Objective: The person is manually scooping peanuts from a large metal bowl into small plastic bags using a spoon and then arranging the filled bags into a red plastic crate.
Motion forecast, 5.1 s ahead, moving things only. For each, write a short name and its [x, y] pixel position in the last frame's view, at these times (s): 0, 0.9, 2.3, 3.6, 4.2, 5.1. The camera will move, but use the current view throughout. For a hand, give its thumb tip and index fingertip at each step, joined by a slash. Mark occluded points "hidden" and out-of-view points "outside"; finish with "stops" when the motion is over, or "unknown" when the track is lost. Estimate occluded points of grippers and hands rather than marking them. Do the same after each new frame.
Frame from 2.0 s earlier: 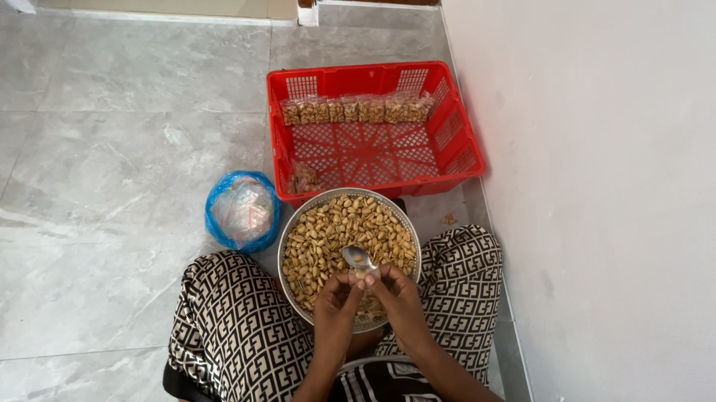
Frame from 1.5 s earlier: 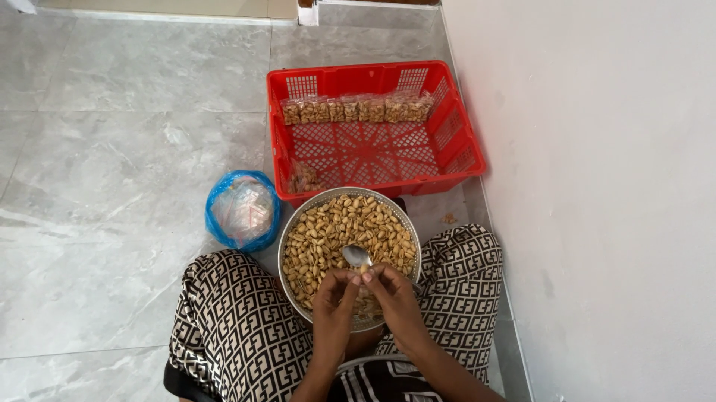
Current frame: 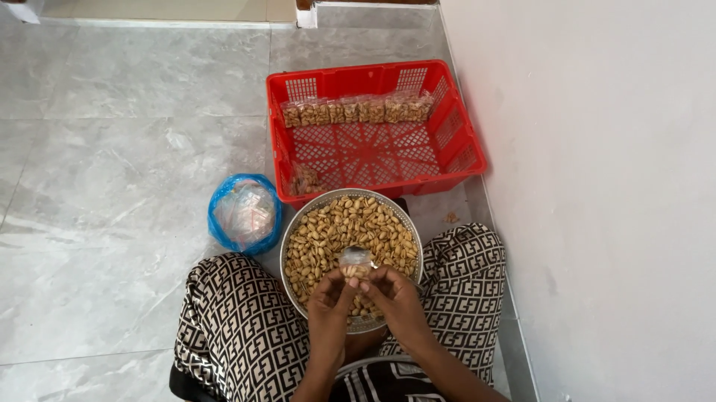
small clear bag of peanuts: [356, 267] [345, 268] [355, 286] [357, 273] stops

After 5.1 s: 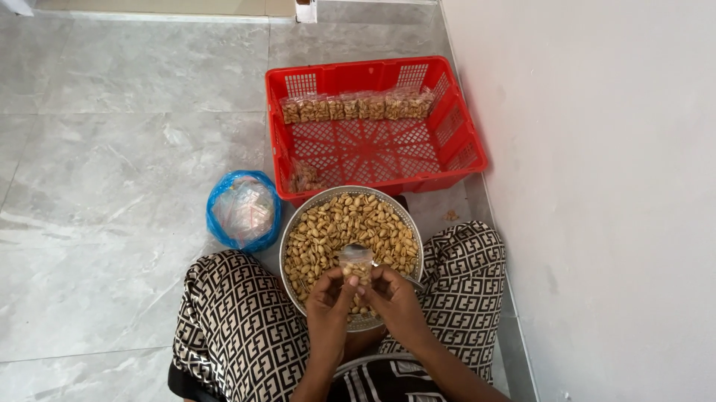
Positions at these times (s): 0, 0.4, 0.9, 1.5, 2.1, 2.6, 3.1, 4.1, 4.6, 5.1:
small clear bag of peanuts: [357, 266] [365, 266] [366, 274] [355, 283] [360, 291] [356, 291] [360, 291] [355, 291] stops
left hand: [356, 279]/[357, 271] [354, 280]/[359, 264] [355, 279]/[356, 272] [342, 276]/[347, 275] [355, 275]/[358, 286] [348, 277]/[360, 271] [359, 277]/[360, 279] [343, 276]/[356, 272] [339, 276]/[352, 273] [337, 278]/[350, 275]
right hand: [357, 287]/[361, 285] [356, 288]/[360, 261] [358, 284]/[347, 273] [364, 280]/[365, 272] [368, 273]/[363, 283] [353, 276]/[340, 268] [361, 273]/[340, 264] [361, 270]/[337, 268] [360, 270]/[337, 266] [367, 268]/[338, 268]

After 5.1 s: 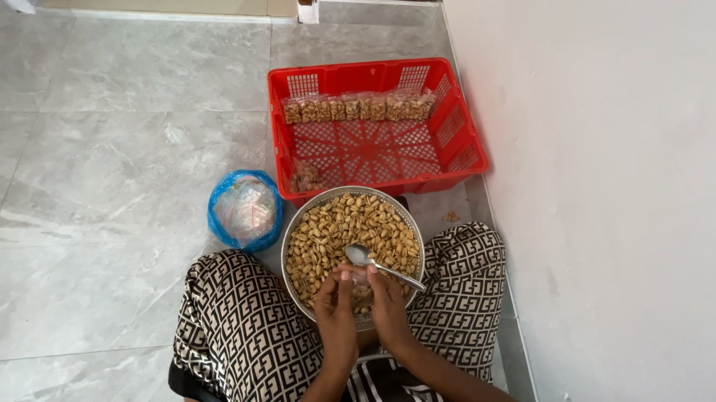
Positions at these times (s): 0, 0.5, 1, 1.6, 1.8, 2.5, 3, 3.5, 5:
left hand: [339, 277]/[352, 274] [335, 276]/[339, 255] [346, 272]/[347, 270] [343, 274]/[354, 273] [341, 273]/[356, 273] [345, 273]/[354, 283] [328, 271]/[336, 276] [333, 273]/[342, 290] [336, 274]/[343, 295]
right hand: [369, 267]/[341, 267] [344, 278]/[347, 249] [349, 279]/[344, 266] [359, 268]/[354, 275] [364, 267]/[355, 277] [355, 271]/[356, 280] [361, 273]/[350, 272] [372, 267]/[358, 280] [352, 279]/[348, 285]

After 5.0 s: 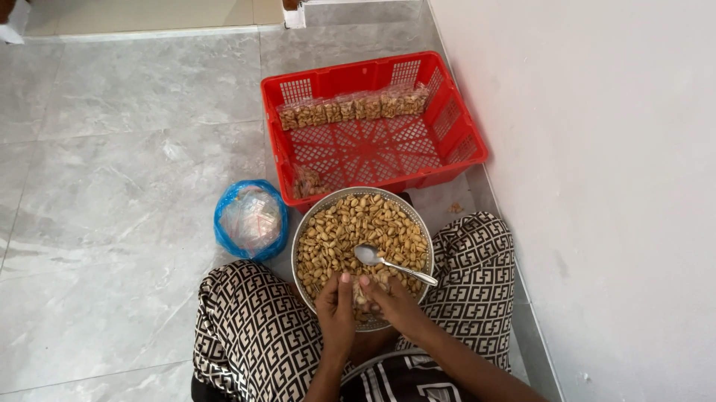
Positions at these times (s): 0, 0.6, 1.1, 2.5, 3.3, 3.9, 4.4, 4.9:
left hand: [346, 276]/[355, 296] [343, 276]/[347, 299] [341, 277]/[349, 300] [349, 279]/[363, 293] [355, 281]/[364, 299] [348, 281]/[362, 297] [344, 282]/[365, 285] [337, 283]/[356, 294]
right hand: [362, 280]/[358, 286] [368, 277]/[366, 301] [376, 271]/[375, 301] [363, 285]/[361, 294] [363, 289]/[353, 291] [383, 276]/[370, 299] [387, 273]/[369, 284] [364, 304]/[356, 268]

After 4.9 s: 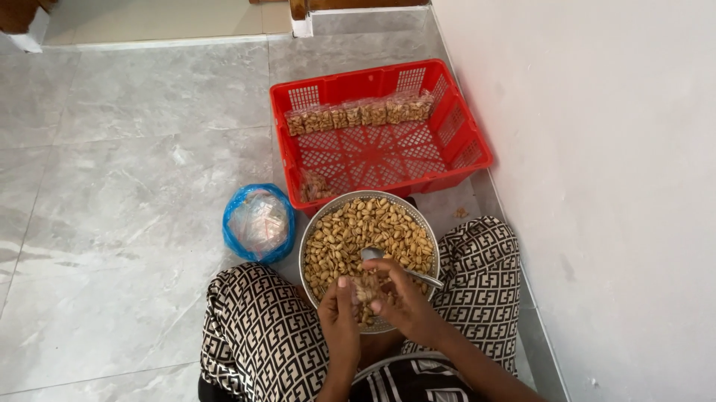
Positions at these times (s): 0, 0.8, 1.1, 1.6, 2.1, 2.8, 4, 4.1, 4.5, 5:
small clear bag of peanuts: [366, 291] [390, 326] [393, 321] [388, 299] [388, 300] [381, 308] [388, 290] [383, 292] [388, 278] [395, 253]
left hand: [343, 283]/[362, 294] [385, 297]/[389, 319] [385, 290]/[382, 317] [380, 278]/[377, 301] [386, 285]/[379, 308] [372, 289]/[386, 305] [369, 279]/[380, 302] [367, 276]/[369, 303] [369, 263]/[376, 288] [379, 236]/[383, 262]
right hand: [371, 303]/[363, 268] [377, 317]/[370, 333] [379, 313]/[372, 333] [378, 323]/[370, 331] [380, 320]/[371, 341] [389, 307]/[373, 323] [381, 286]/[375, 296] [389, 277]/[381, 296] [400, 256]/[394, 289] [408, 236]/[412, 258]

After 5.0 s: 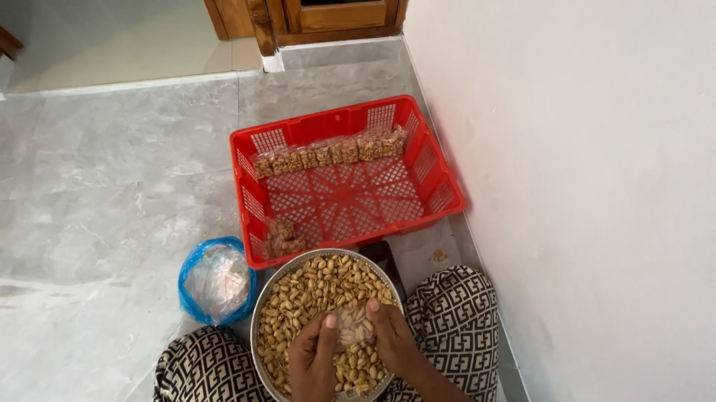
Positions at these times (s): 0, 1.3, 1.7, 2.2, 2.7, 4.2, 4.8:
small clear bag of peanuts: [354, 328] [326, 176] [332, 160] [337, 155] [337, 155] [338, 157] [339, 150]
left hand: [332, 315]/[336, 344] [320, 173]/[320, 171] [329, 159]/[331, 158] [333, 149]/[331, 150] [329, 149]/[334, 146] [330, 153]/[333, 145] [243, 241]/[250, 232]
right hand: [371, 304]/[377, 327] [418, 218]/[409, 222] [415, 215]/[407, 219] [414, 215]/[406, 219] [413, 213]/[405, 220] [415, 212]/[407, 218] [413, 218]/[405, 221]

